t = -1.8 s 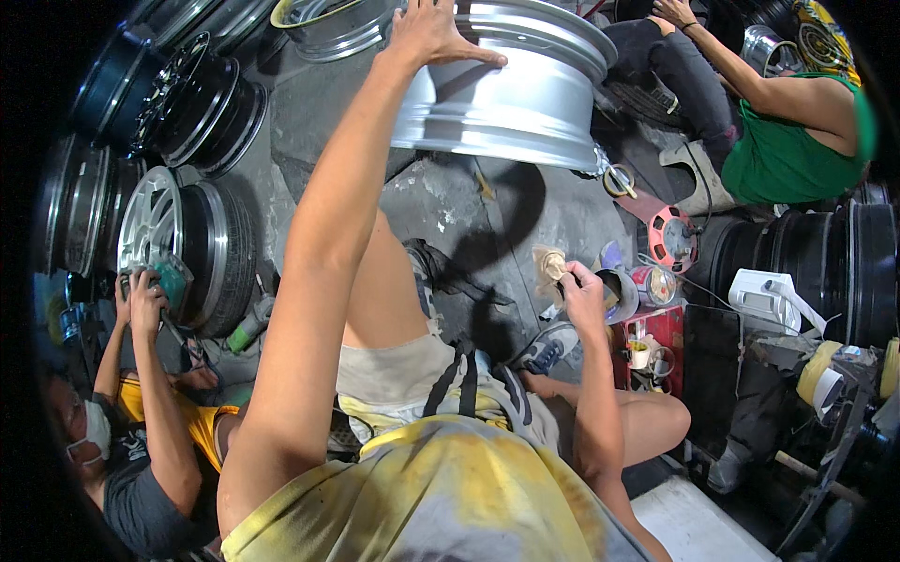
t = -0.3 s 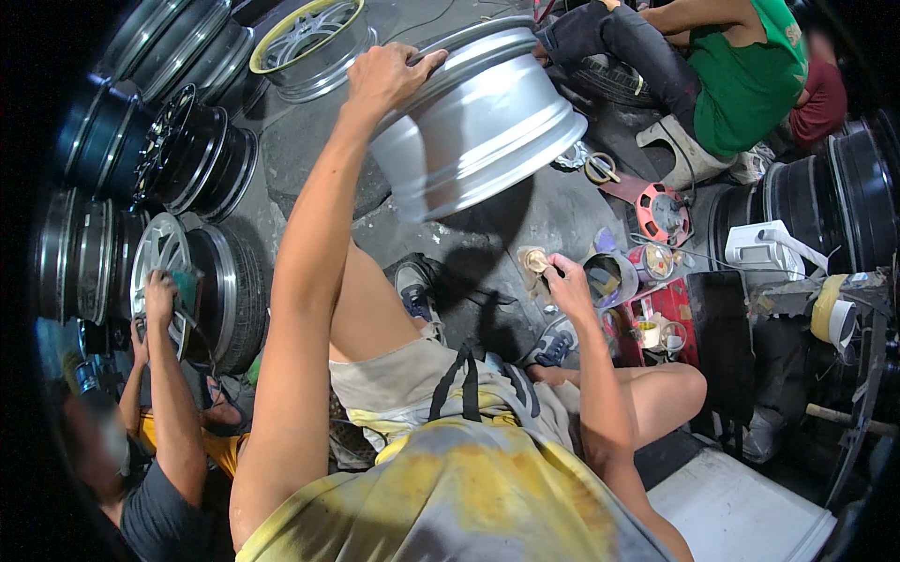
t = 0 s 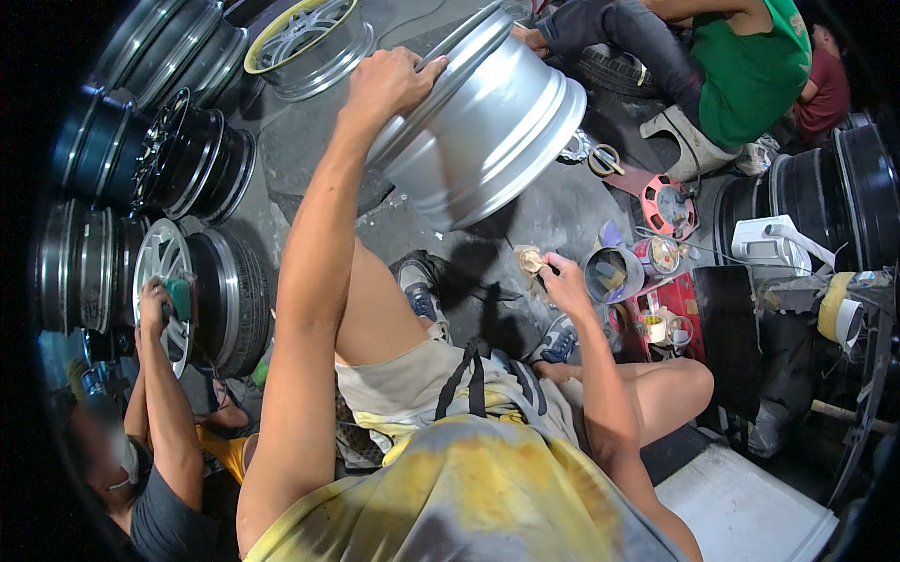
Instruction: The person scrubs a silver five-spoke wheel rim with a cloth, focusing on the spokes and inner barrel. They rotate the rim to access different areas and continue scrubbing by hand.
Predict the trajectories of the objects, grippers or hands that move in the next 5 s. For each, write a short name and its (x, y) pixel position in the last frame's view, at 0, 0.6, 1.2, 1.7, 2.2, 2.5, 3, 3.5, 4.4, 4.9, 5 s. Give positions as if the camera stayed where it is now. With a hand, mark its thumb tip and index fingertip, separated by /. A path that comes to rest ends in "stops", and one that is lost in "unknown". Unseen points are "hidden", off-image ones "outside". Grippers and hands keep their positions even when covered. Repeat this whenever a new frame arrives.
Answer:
silver five-spoke wheel rim: (475, 119) (503, 136) (518, 159) (517, 176) stops
beige cloth: (529, 263) (531, 266) (628, 270) (617, 264) (632, 247) (620, 243) (536, 299) (368, 205) (381, 220) (479, 269) (475, 261)
small gray sandpaper piece: hidden hidden hidden hidden hidden hidden (583, 296) (579, 278) (602, 267) (612, 262) (605, 258)
left hand: (448, 62)/(416, 77) (549, 116)/(516, 119) (573, 227)/(558, 218) (524, 272)/(520, 266) (511, 304)/(514, 265) (588, 322)/(582, 264) (513, 292)/(527, 284) (381, 204)/(387, 184) (395, 224)/(391, 187) (534, 293)/(524, 272) (523, 282)/(521, 262)
right hand: (543, 266)/(541, 268) (542, 269)/(540, 267) (639, 273)/(637, 269) (624, 266)/(624, 260) (635, 258)/(634, 254) (625, 255)/(621, 242) (599, 286)/(597, 275) (590, 270)/(589, 257) (538, 290)/(527, 275) (625, 244)/(619, 243) (610, 239)/(608, 241)

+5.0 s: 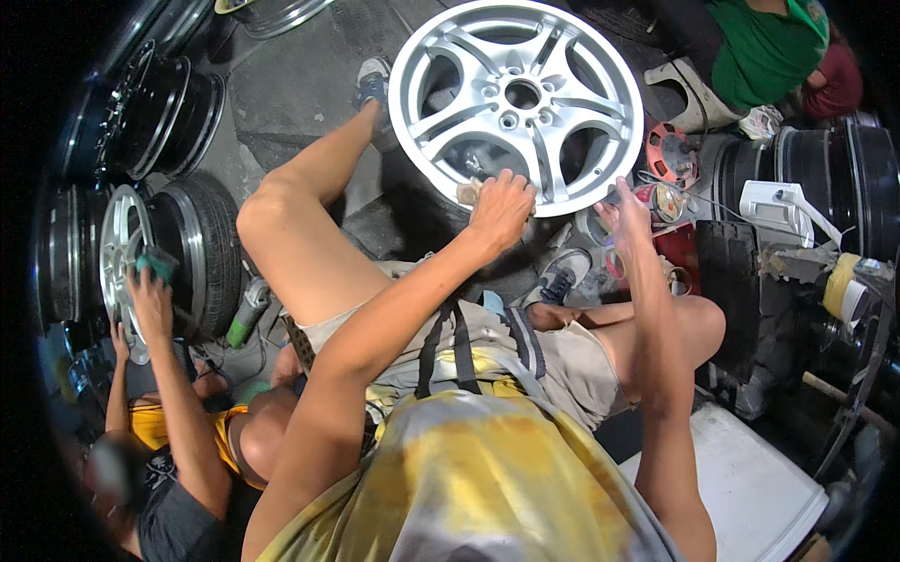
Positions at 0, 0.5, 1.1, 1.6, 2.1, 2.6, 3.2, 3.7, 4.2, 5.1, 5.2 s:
silver five-spoke wheel rim: (516, 105) (498, 129) (484, 44) (483, 49) (495, 120) (482, 138) (487, 144) stops
beige cloth: (471, 194) (467, 132) outside outside (447, 94) (416, 223) (374, 217) (365, 339) (334, 262) (293, 95) (312, 91)
small gray sandpaper piece: (609, 200) (619, 151) (634, 171) (626, 169) (637, 167) (615, 200) (624, 174) hidden hidden hidden hidden
left hand: (524, 218)/(523, 197) (490, 162)/(469, 140) outside outside (504, 114)/(437, 95) (442, 252)/(439, 231) (396, 218)/(382, 216) (373, 346)/(355, 325) (348, 194)/(327, 182) (320, 90)/(298, 109) (338, 86)/(318, 98)
right hand: (617, 180)/(612, 182) (642, 145)/(624, 138) (647, 166)/(640, 157) (637, 164)/(630, 154) (655, 157)/(642, 156) (619, 183)/(609, 185) (629, 171)/(627, 161) (515, 209)/(508, 194) (462, 181)/(457, 167) (474, 207)/(465, 186) (445, 189)/(433, 169)

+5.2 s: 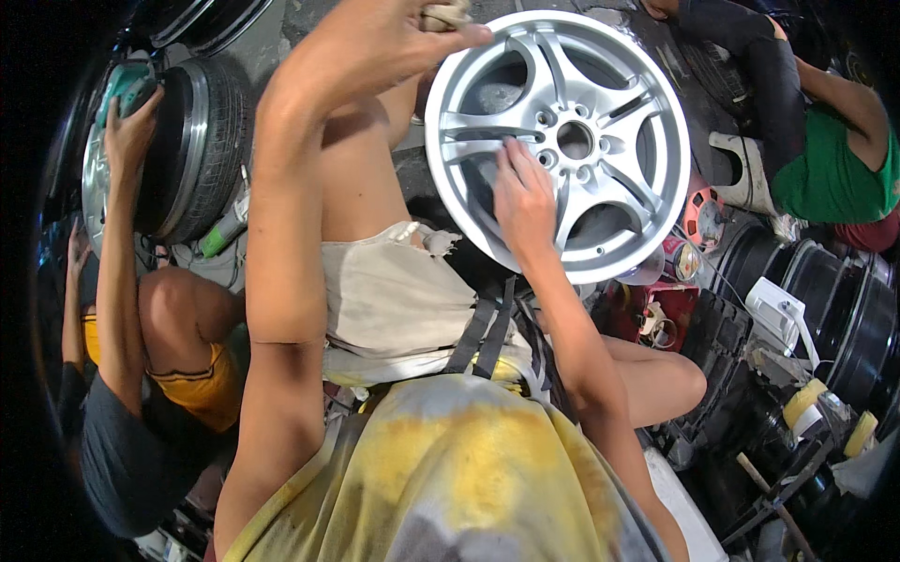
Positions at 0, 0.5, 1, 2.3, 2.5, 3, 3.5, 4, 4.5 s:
beige cloth: (443, 17) (434, 23) (414, 25) (427, 30) (438, 39) (398, 39) (388, 49) (382, 57) (410, 58)
small gray sandpaper piece: hidden hidden (496, 153) (528, 159) (524, 138) hidden hidden hidden hidden
left hand: (483, 29)/(442, 29) (469, 38)/(433, 36) (452, 30)/(423, 32) (464, 45)/(431, 41) (474, 59)/(445, 51) (433, 56)/(407, 58) (428, 60)/(398, 63) (423, 70)/(391, 70) (450, 66)/(412, 64)
right hand: (505, 175)/(503, 150) (503, 170)/(496, 144) (511, 169)/(503, 152) (528, 177)/(528, 160) (537, 152)/(533, 137) (554, 156)/(547, 143) (519, 116)/(525, 96) (527, 97)/(530, 80) (531, 83)/(526, 67)

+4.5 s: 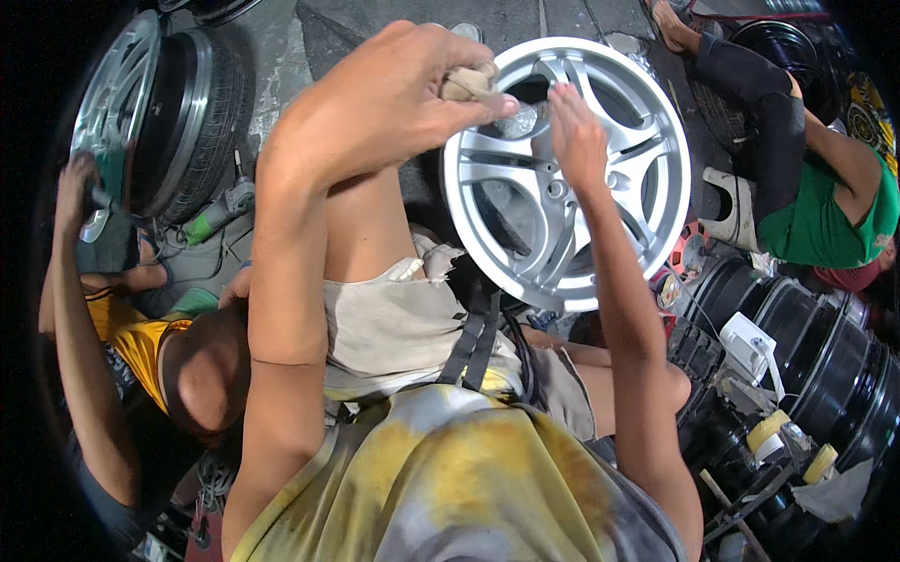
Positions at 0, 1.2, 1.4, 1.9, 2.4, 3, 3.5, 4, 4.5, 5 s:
beige cloth: (468, 83) (470, 68) (431, 66) (421, 73) (439, 69) (431, 66) (433, 68) (517, 97) (461, 174) (471, 140)
small gray sandpaper piece: hidden (473, 160) (471, 187) (463, 161) (471, 127) (467, 188) (466, 143) (508, 231) (555, 246) (565, 253)
left hand: (511, 104)/(466, 88) (514, 97)/(469, 81) (473, 90)/(434, 82) (486, 100)/(449, 95) (491, 103)/(454, 97) (486, 98)/(447, 90) (486, 99)/(454, 83) (497, 99)/(524, 84) (464, 215)/(471, 200) (445, 167)/(470, 156)
right hand: (556, 110)/(553, 93) (482, 173)/(476, 159) (488, 191)/(485, 181) (474, 153)/(471, 146) (475, 132)/(473, 126) (469, 178)/(466, 172) (473, 143)/(469, 137) (522, 233)/(515, 227) (569, 251)/(563, 239) (578, 258)/(573, 245)

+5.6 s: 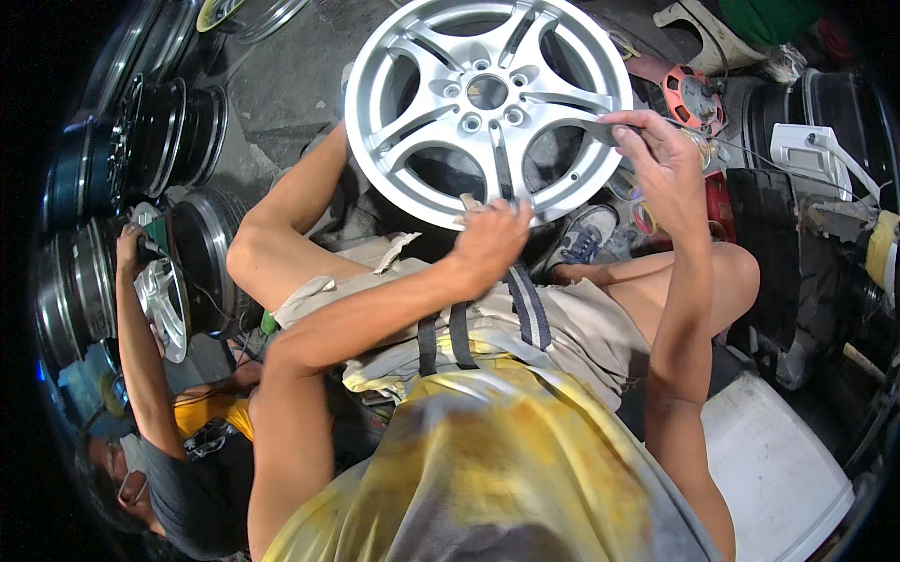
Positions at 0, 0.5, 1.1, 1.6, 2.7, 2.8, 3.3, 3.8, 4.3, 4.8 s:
beige cloth: (475, 208) (413, 201) (517, 227) hidden hidden hidden (288, 130) (287, 124) (276, 136) (293, 123)
small gray sandpaper piece: (602, 132) (605, 139) (600, 146) (569, 196) (485, 227) (501, 224) (475, 219) (451, 216) (428, 213) (407, 175)
left hand: (503, 228)/(510, 205) (410, 227)/(431, 201) (498, 241)/(515, 218) (302, 86)/(302, 66) (281, 104)/(280, 94) (279, 108)/(277, 99) (282, 110)/(286, 100) stops
right hand: (621, 131)/(610, 119) (614, 140)/(605, 129) (612, 146)/(605, 135) (585, 213)/(573, 194) (505, 252)/(483, 230) (516, 252)/(496, 229) (442, 222)/(438, 212) (460, 214)/(436, 199) (453, 211)/(441, 204) (426, 181)/(413, 169)

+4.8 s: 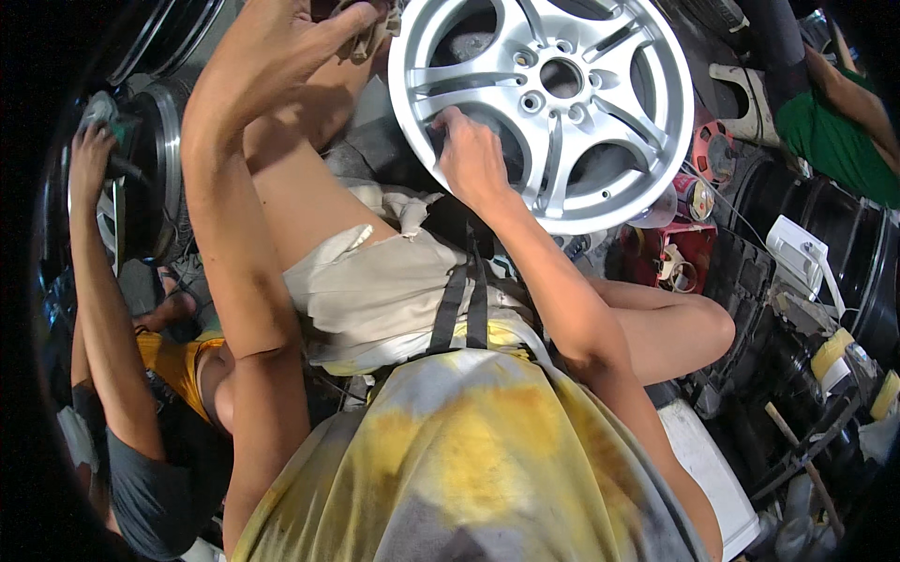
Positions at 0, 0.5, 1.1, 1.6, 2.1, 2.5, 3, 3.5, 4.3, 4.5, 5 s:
beige cloth: (370, 28) (358, 28) (367, 33) (361, 18) (364, 17) (362, 25) (375, 25) (352, 32) (375, 9) (351, 25) (358, 35)
small gray sandpaper piece: (437, 131) (440, 135) (480, 177) (448, 151) (439, 140) (452, 127) (445, 132) (450, 129) (441, 150) (458, 170) (432, 141)
left hand: (366, 3)/outside (381, 5)/outside (379, 12)/outside (375, 13)/outside (369, 14)/outside (371, 15)/outside (372, 19)/(381, 0) (354, 18)/outside (374, 14)/outside (370, 19)/(373, 1) (368, 7)/(375, 1)
right hand: (457, 145)/(447, 127) (453, 161)/(449, 139) (483, 183)/(485, 160) (452, 159)/(454, 151) (446, 154)/(437, 142) (461, 145)/(447, 129) (440, 136)/(435, 128) (451, 138)/(443, 128) (453, 160)/(445, 152) (479, 184)/(470, 176) (451, 158)/(448, 153)

